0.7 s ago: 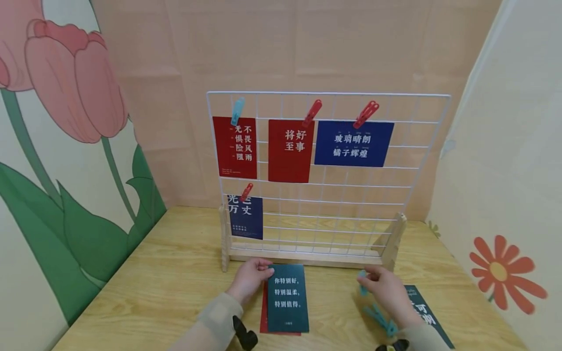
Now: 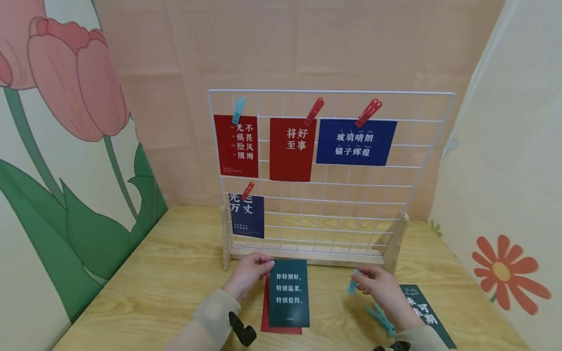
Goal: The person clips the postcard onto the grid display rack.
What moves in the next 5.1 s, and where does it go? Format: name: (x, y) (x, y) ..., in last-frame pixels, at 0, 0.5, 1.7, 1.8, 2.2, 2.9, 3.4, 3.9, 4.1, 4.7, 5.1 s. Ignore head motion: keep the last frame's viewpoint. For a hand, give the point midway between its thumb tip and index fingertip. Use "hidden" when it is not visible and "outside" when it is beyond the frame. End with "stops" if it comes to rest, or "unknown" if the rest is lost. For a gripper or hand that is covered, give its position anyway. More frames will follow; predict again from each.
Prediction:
dark green postcard (你特别好): (289, 292) (288, 283) (286, 237) (286, 233) (287, 224) (285, 219) stops
light blue clothespin: (354, 283) (346, 274) (322, 235) (320, 231) (313, 221) (300, 202) (295, 196) (290, 196) stops
left hand: (284, 262) (282, 255) (280, 218) (280, 215) (281, 206) (280, 200) stops
right hand: (364, 271) (359, 266) (334, 229) (332, 227) (325, 216) (313, 199) (307, 193) (301, 193) stops

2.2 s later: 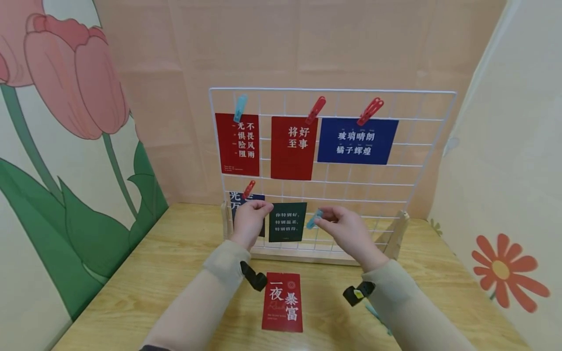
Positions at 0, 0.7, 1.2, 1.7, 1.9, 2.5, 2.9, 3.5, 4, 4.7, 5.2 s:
light blue clothespin: (313, 219) (301, 201) (296, 195) (290, 194) stops
left hand: (282, 205) (281, 199) (280, 197) (279, 197) (279, 197) (279, 197) (278, 198) (278, 205) (281, 228) (289, 268) (289, 277)
right hand: (326, 215) (314, 197) (308, 192) (302, 192) (301, 191) (300, 187) (303, 189) (313, 209) (328, 234) (352, 261) (377, 290)

